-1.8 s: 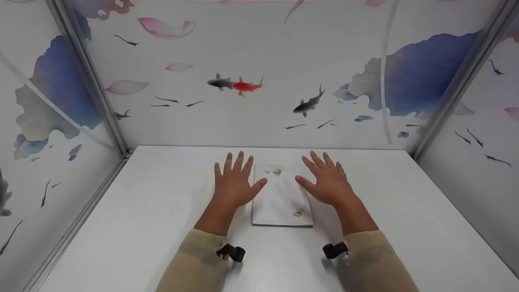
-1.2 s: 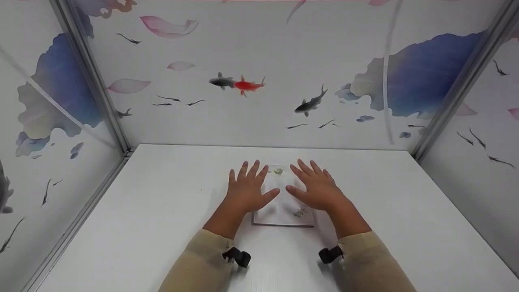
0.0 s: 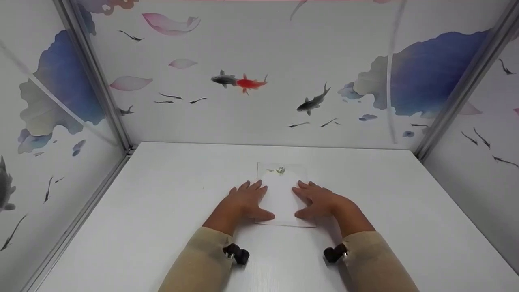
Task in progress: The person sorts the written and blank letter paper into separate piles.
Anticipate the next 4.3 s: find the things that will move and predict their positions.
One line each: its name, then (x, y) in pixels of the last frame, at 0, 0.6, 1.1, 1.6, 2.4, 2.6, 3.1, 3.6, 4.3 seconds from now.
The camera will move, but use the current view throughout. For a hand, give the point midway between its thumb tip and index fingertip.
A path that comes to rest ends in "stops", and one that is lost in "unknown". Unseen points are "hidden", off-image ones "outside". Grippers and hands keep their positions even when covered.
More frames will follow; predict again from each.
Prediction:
blank white floral letter paper: (283, 193) (284, 194) (284, 192) (285, 192) (284, 191) (284, 189) (288, 185) (313, 177) (357, 187)
left hand: (273, 200) (270, 199) (269, 198) (268, 193) (258, 193) (262, 192) (266, 179) (289, 177) (330, 189)
right hand: (297, 200) (300, 200) (304, 200) (307, 192) (311, 190) (311, 188) (317, 180) (342, 176) (384, 185)

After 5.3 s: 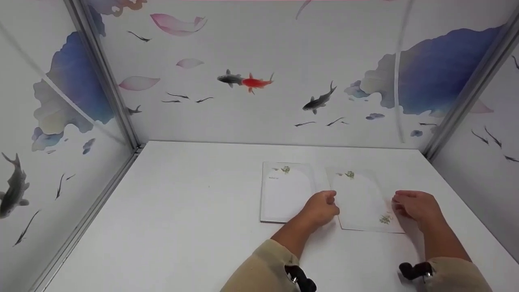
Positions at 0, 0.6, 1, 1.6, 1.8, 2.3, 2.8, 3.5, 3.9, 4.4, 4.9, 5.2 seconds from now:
left hand: (341, 201) (308, 179) (271, 171) (266, 178) (266, 180) (279, 197) (280, 204) (277, 199) (276, 198) (271, 188) stops
right hand: (397, 195) (365, 176) (336, 173) (320, 181) (317, 184) (305, 200) (305, 207) (307, 203) (310, 203) (315, 195) (318, 195) (318, 191)

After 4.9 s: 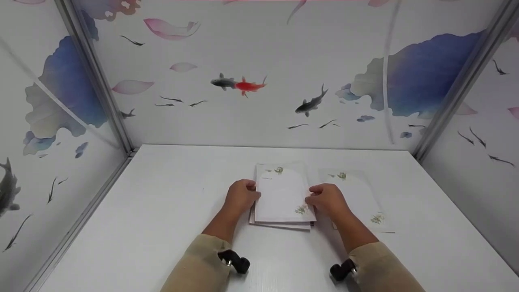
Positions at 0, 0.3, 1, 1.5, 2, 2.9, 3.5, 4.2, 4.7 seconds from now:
written white floral letter paper: (283, 191) (282, 191) (246, 188) (215, 188) (210, 194) stops
left hand: (261, 189) (261, 188) (225, 184) (196, 186) (188, 190) (209, 178) (254, 175) (262, 186) (273, 202)
right hand: (311, 196) (311, 192) (276, 186) (247, 191) (240, 199) (256, 186) (306, 179) (314, 188) (301, 204)

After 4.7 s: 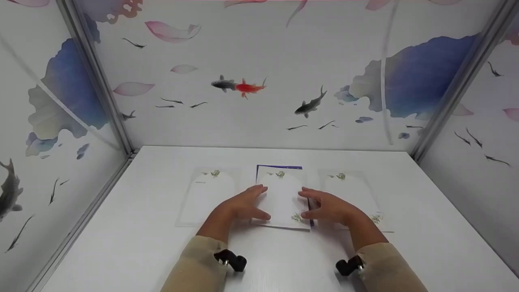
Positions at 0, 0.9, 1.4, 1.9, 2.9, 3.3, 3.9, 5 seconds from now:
blank white floral letter paper: (281, 196) (281, 197) (281, 195) (281, 196) (304, 189) (336, 189) (354, 200) (356, 203)
left hand: (273, 202) (274, 209) (271, 205) (270, 196) (280, 185) (311, 192) (335, 202) (329, 197)
right hand: (301, 204) (300, 212) (300, 206) (305, 196) (332, 188) (365, 191) (384, 196) (371, 191)

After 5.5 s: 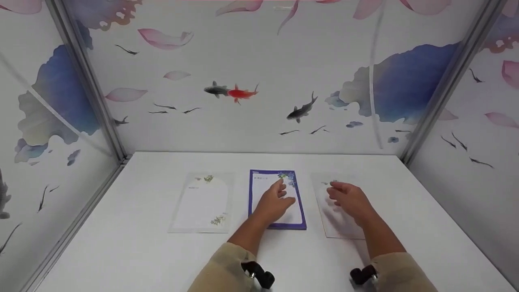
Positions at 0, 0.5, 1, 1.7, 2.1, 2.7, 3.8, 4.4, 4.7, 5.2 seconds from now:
blue-bordered written letter paper: (276, 199) (276, 199) (276, 199) (276, 199) (276, 198) (275, 199) (276, 201) (276, 197) (270, 194) (234, 189)
left hand: (292, 187) (250, 181) (252, 188) (268, 207) (267, 211) (267, 211) (264, 203) (255, 195) (248, 190) (213, 189)
right hand: (332, 186) (305, 179) (304, 189) (291, 213) unknown

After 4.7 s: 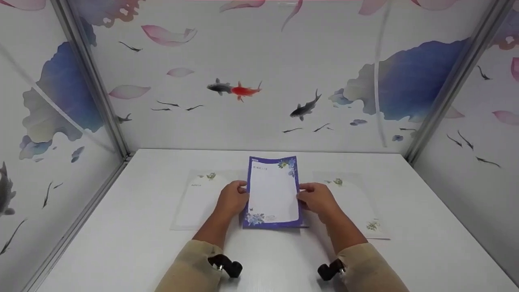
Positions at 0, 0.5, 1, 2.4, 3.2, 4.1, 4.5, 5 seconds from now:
blue-bordered written letter paper: (273, 191) (237, 187) (207, 190) (205, 200) stops
left hand: (251, 188) (215, 186) (186, 189) (203, 181) (262, 178) (271, 200) (271, 207) (268, 204)
right hand: (301, 190) (268, 186) (240, 191) (247, 189) (305, 183) (294, 202) (295, 211) (297, 205)

